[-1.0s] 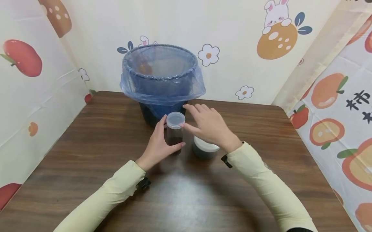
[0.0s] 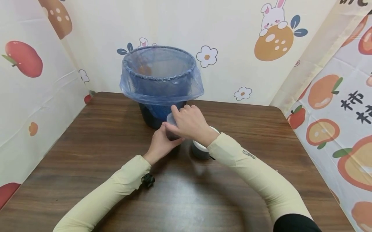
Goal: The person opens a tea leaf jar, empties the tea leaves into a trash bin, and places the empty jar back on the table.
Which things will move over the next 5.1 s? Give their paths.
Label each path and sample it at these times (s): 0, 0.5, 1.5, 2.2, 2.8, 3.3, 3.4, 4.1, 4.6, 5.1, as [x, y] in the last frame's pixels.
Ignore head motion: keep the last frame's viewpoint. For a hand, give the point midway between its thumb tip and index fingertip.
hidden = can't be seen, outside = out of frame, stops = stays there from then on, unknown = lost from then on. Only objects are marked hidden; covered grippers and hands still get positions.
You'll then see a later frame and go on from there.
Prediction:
tall clear plastic jar: [173, 135] [174, 134] [183, 146] [183, 147] stops
small translucent lid: [172, 119] [185, 124] [199, 141] [202, 143] [202, 144] stops
left hand: [178, 132] [179, 137] [184, 148] [186, 149] stops
right hand: [171, 120] [184, 124] [198, 137] [199, 140] [199, 145] [203, 136] [202, 138] [201, 147] [198, 146] [199, 149]

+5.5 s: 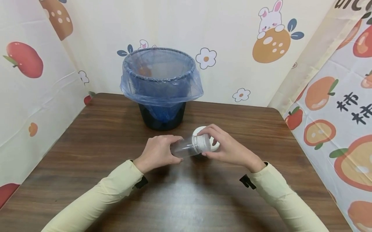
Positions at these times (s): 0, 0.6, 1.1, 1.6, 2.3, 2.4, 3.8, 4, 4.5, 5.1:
tall clear plastic jar: [183, 148] [181, 148] [181, 148] [181, 148] [182, 149] [182, 148] [173, 135] [170, 126] [161, 95] [147, 54]
small translucent lid: [205, 143] [223, 132] [235, 127] [240, 126] [239, 137] [239, 136] [241, 140] stops
left hand: [183, 151] [181, 151] [180, 151] [180, 151] [180, 151] [181, 151] [172, 139] [169, 131] [160, 100] [146, 58]
right hand: [201, 145] [217, 132] [230, 126] [236, 125] [237, 138] [237, 138] [240, 125] [238, 112] [228, 85] [221, 55]

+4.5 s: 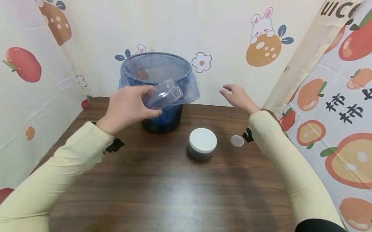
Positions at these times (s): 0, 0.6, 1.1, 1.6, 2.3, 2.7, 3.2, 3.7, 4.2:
tall clear plastic jar: [158, 97] [145, 58] [137, 46] [139, 46] [139, 51] [137, 54] stops
left hand: [158, 102] [144, 62] [134, 44] [139, 46] [142, 51] stops
right hand: [223, 87] [215, 59] [195, 57] [187, 64] stops

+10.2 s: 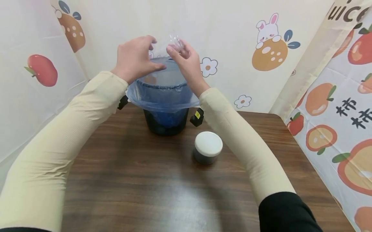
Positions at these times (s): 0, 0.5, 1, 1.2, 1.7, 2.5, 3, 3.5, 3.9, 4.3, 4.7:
tall clear plastic jar: [157, 52] [162, 54] [162, 87] [163, 98] [167, 122] [169, 134] stops
left hand: [159, 52] [165, 61] [169, 86] [169, 96] [171, 121] [172, 134] [172, 136] [170, 139] [157, 137] [184, 156] [198, 148]
right hand: [174, 42] [170, 42] [165, 66] [165, 78] [167, 108] [168, 124] [168, 127] [168, 128] [186, 125] [201, 127] [201, 139]

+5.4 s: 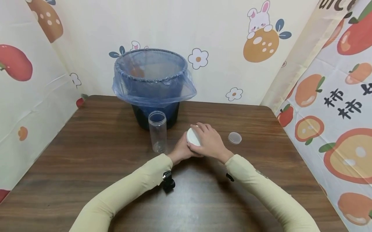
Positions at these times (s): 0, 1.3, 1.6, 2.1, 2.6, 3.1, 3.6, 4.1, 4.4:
right hand: [189, 135] [189, 130] [189, 132] [188, 134] [186, 137] [188, 138] [190, 144] [191, 143] [192, 132]

